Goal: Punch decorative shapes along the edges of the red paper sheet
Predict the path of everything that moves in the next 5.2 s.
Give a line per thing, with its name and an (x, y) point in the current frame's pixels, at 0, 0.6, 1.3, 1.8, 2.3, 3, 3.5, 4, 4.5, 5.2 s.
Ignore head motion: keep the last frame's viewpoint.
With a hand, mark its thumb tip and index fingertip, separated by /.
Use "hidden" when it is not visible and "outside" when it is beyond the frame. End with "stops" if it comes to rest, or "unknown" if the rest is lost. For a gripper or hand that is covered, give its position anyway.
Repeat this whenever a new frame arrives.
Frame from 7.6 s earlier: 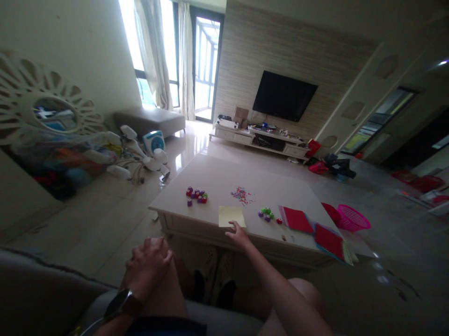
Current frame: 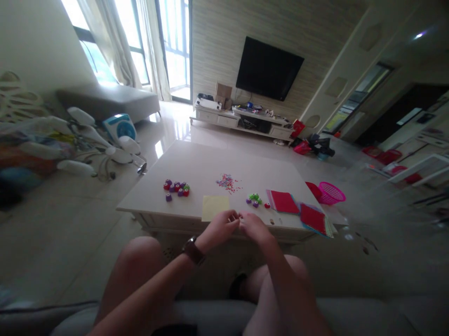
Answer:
yellow paper sheet: (215, 207) (216, 205) (215, 215) (214, 221) (216, 221) (218, 223) stops
purple craft punch: (248, 202) (246, 201) (244, 200) (242, 200) (240, 204) (234, 207) stops
left hand: (238, 223)/(238, 226) (224, 216)/(228, 210) (219, 209)/(222, 202) (218, 216)/(220, 208) (220, 217)/(225, 210) (223, 219)/(227, 212) stops
right hand: (240, 218)/(238, 217) (242, 204)/(242, 201) (247, 210)/(243, 203) (243, 212)/(239, 204) (242, 209)/(240, 207) (236, 212)/(235, 209) (235, 213)/(236, 211) (236, 212)/(236, 211) (236, 212)/(236, 212) (232, 211)/(233, 211)

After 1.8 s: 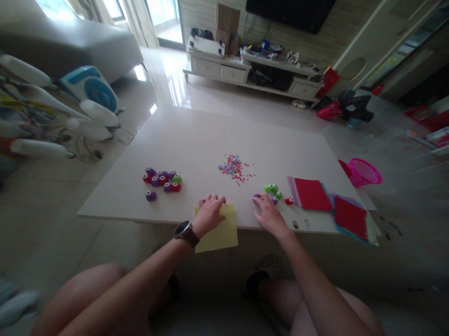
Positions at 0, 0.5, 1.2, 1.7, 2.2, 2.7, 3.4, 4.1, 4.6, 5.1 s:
purple craft punch: (256, 198) (253, 205) (245, 209) (245, 209) stops
left hand: (223, 218)/(225, 206) (224, 218)/(231, 209) (229, 221)/(235, 212) (230, 221)/(235, 212) (231, 221)/(235, 211) (231, 221)/(235, 211) (232, 221)/(234, 215) (232, 222)/(235, 215) (232, 222)/(235, 215) (232, 221)/(243, 211)
right hand: (257, 211)/(251, 199) (256, 209)/(253, 205) (247, 213)/(246, 209) (246, 214)/(247, 211) (248, 213)/(248, 211) (246, 213)/(247, 212) (242, 212)/(243, 210) stops

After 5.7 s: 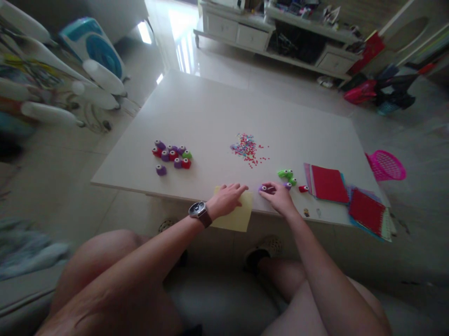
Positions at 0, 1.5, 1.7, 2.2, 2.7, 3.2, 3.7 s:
yellow paper sheet: (232, 209) (236, 202) (242, 199) (242, 199) (240, 199) (241, 199) (234, 208)
purple craft punch: (263, 189) (267, 187) (258, 187) (230, 180) (213, 173) (195, 165) (195, 165)
green craft punch: (281, 174) (281, 174) (281, 174) (281, 174) (281, 174) (281, 174) (264, 187)
left hand: (240, 202)/(248, 190) (243, 197)/(243, 198) (248, 199)/(252, 190) (232, 185)/(233, 181) (210, 177)/(215, 174) (229, 188)/(234, 183) (236, 196)/(240, 189)
right hand: (260, 189)/(261, 187) (269, 192)/(264, 186) (261, 193)/(256, 186) (251, 198)/(245, 189) (252, 200)/(247, 196) (276, 187)/(279, 173) (269, 187)/(266, 179)

